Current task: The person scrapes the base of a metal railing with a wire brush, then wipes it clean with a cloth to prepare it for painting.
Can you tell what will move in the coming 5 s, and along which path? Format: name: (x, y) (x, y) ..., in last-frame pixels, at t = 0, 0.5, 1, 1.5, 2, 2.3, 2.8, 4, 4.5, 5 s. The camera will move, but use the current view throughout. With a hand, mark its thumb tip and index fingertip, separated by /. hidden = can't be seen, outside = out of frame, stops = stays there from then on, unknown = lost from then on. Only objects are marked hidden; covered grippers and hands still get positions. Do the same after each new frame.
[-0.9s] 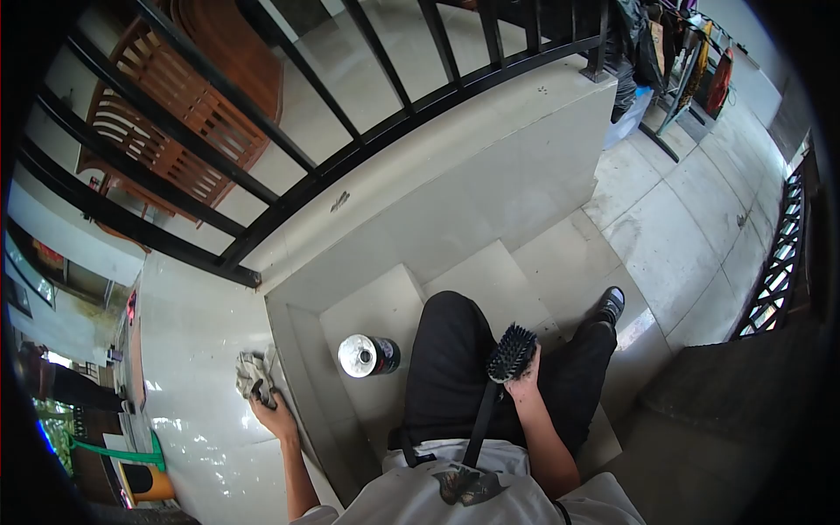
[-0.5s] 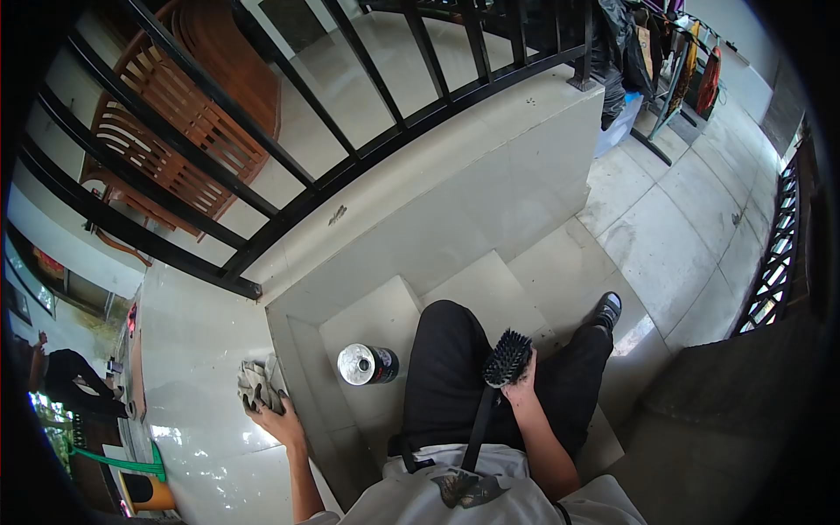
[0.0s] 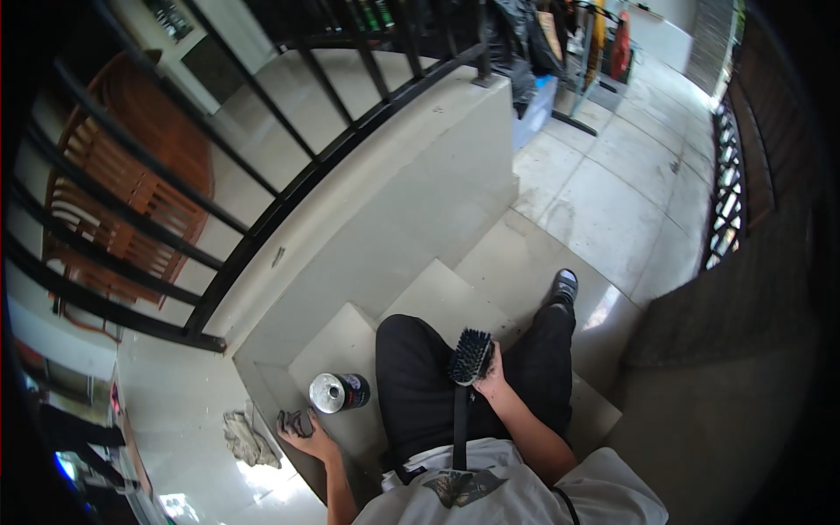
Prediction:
black-bristled scrub brush: (470, 357) (480, 358) (481, 359) (475, 358) (466, 356) (471, 355) (557, 355) (582, 281) (586, 269) (657, 227)
dirty beige cloth: (248, 438) (248, 438) (248, 438) (248, 438) (254, 433) (241, 436) (517, 211) (521, 262) (558, 269) (601, 166)
left hand: (310, 415)/(289, 412) (354, 396)/(319, 398) (353, 400)/(321, 401) (358, 407)/(325, 404) (281, 442)/(270, 440) (253, 456)/(240, 456) (533, 213)/(515, 198) (520, 264)/(520, 256) (560, 260)/(554, 257) (603, 154)/(590, 153)
right hand: (492, 337)/(471, 334) (502, 340)/(483, 339) (506, 340)/(487, 340) (502, 337)/(482, 338) (492, 334)/(470, 334) (498, 331)/(475, 331) (573, 341)/(556, 335) (597, 288)/(581, 280) (600, 268)/(588, 262) (672, 223)/(658, 214)

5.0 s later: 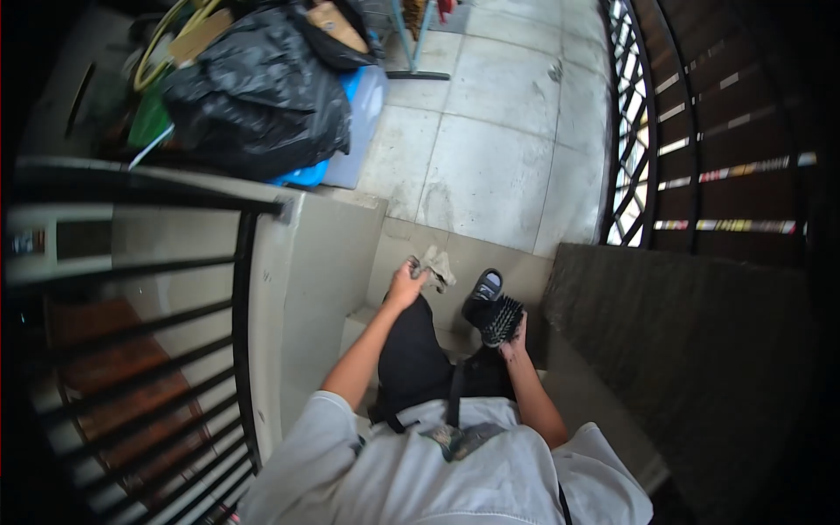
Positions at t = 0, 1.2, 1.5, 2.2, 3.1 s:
black-bristled scrub brush: (501, 322) (432, 205) (432, 193) (400, 145) (378, 437)
dirty beige cloth: (433, 268) (281, 301) (296, 327) (376, 361) (410, 479)
left hand: (429, 271)/(417, 258) (284, 300)/(283, 300) (304, 321)/(304, 324) (385, 368)/(387, 372) (408, 477)/(409, 459)
right hand: (522, 306)/(504, 302) (450, 186)/(430, 189) (449, 172)/(428, 175) (396, 116)/(379, 135) (347, 426)/(356, 444)

